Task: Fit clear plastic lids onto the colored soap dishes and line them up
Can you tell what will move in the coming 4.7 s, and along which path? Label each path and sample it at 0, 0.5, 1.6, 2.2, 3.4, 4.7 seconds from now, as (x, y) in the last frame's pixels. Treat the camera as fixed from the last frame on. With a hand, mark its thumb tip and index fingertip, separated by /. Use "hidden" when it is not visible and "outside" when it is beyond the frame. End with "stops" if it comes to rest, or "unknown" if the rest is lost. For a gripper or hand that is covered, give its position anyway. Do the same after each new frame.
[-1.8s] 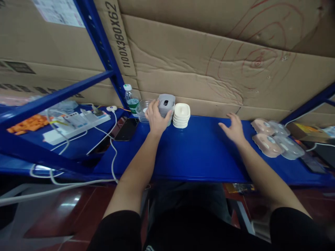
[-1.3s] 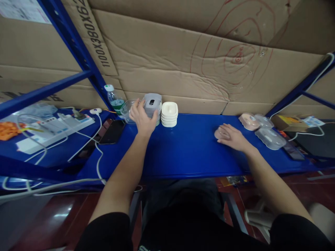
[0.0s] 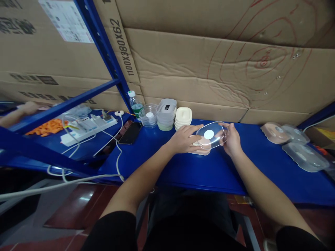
clear plastic lid: (210, 135) hidden (148, 113) stops
pink soap dish shell: (199, 147) (199, 147) (202, 137) (204, 135) (166, 104) (167, 105)
cream soap dish tray: hidden hidden hidden (202, 147) (198, 145) (183, 113)
right hand: (231, 122)/(218, 124) (210, 132)/(210, 129) (201, 147)/(202, 130) (208, 137)/(208, 129) (202, 153)/(199, 141) (184, 121)/(183, 118)

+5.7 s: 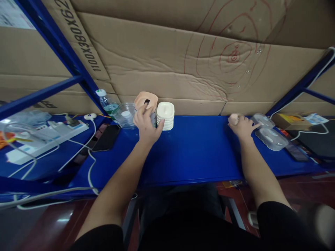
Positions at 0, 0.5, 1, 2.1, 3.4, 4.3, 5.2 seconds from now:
clear plastic lid: (236, 120) (202, 131) (194, 122) (125, 112) stops
pink soap dish shell: (236, 121) (201, 133) (196, 138) (196, 138) (189, 128) (146, 99) (146, 99)
cream soap dish tray: hidden hidden hidden hidden (188, 145) (190, 143) (182, 109)
left hand: (165, 120)/(153, 107) (175, 128)/(171, 117) (183, 136)/(184, 129) (133, 113)/(122, 106) (180, 134)/(177, 125) (154, 112)/(141, 100) (154, 116)/(135, 105)
right hand: (228, 124)/(238, 119) (204, 138)/(201, 126) (208, 112)/(198, 119) (192, 143)/(192, 129) (195, 129)/(195, 124) (201, 152)/(191, 138) (186, 122)/(188, 120)

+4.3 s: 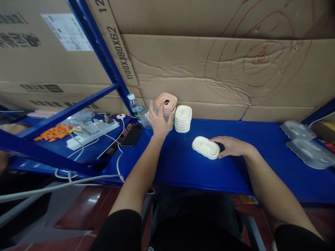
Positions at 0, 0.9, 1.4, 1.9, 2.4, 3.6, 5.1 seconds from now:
cream soap dish tray: (206, 147) (200, 112) (183, 110) stops
clear plastic lid: (311, 153) (311, 153) (311, 153) (311, 153) (315, 150) (205, 137) (139, 102)
gray soap dish shell: (311, 155) (311, 155) (311, 155) (311, 155) (315, 152) (205, 147) (205, 147)
left hand: (173, 114)/(162, 104) (172, 118)/(156, 108) (173, 119)/(157, 108) (177, 120)/(159, 108) (198, 136)/(192, 119) (202, 141)/(204, 131) (139, 111)/(136, 109)
right hand: (217, 158)/(207, 142) (203, 125)/(205, 123) (183, 120)/(185, 117) (214, 123)/(215, 118) (280, 137)/(296, 132) (207, 148)/(205, 128) (219, 125)/(220, 124)

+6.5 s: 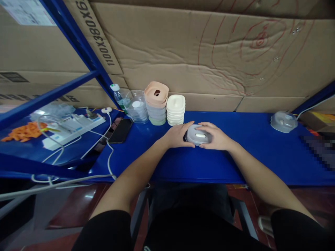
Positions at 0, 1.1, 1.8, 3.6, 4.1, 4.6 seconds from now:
gray soap dish shell: (199, 135) (202, 124) (221, 114) hidden (207, 120) (201, 132)
cream soap dish tray: hidden (202, 140) (198, 133) (177, 103) stops
left hand: (196, 149)/(195, 123) (191, 137)/(192, 132) (191, 130)/(190, 128) (177, 114)/(174, 105) (184, 120)/(183, 112) (191, 129)/(196, 118)
right hand: (199, 148)/(195, 130) (203, 134)/(204, 122) (228, 113)/(221, 113) unknown

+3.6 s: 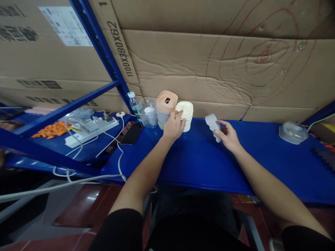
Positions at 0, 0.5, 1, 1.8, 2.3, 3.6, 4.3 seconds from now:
gray soap dish shell: hidden (213, 127) (208, 137) (222, 129) (168, 96) stops
clear plastic lid: (293, 132) (293, 132) (293, 132) (293, 132) (293, 132) (283, 129) (204, 138)
gray soap dish shell: (293, 134) (293, 134) (293, 134) (293, 134) (293, 134) (283, 131) (205, 141)
left hand: (185, 120)/(182, 111) (191, 126)/(191, 118) (198, 134)/(203, 124) (206, 130)/(204, 130) (174, 104)/(160, 94) (206, 139)/(207, 133) (201, 138)/(199, 129)

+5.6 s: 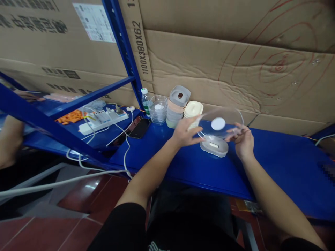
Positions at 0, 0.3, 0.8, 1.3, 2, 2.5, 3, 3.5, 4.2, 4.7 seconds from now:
clear plastic lid: (220, 123) (145, 87) (157, 106) (158, 105) (163, 105) stops
gray soap dish shell: (214, 146) (214, 146) (214, 146) (213, 145) (212, 142) (212, 142) (216, 132) (222, 129) (184, 91) (183, 91)
left hand: (204, 139)/(198, 129) (151, 105)/(146, 101) (158, 109)/(151, 103) (158, 109)/(146, 104) (209, 154)/(211, 133) (205, 153)/(211, 131) (204, 135)/(202, 130) (210, 141)/(207, 135) (186, 103)/(180, 95) (203, 133)/(203, 128)
right hand: (248, 129)/(234, 124) (233, 128)/(229, 127) (222, 134)/(222, 130) (212, 151)/(211, 137) (211, 154)/(211, 134) (211, 150)/(210, 136) (227, 136)/(223, 129) (240, 126)/(230, 126) (215, 142)/(214, 134) (215, 163)/(210, 141)

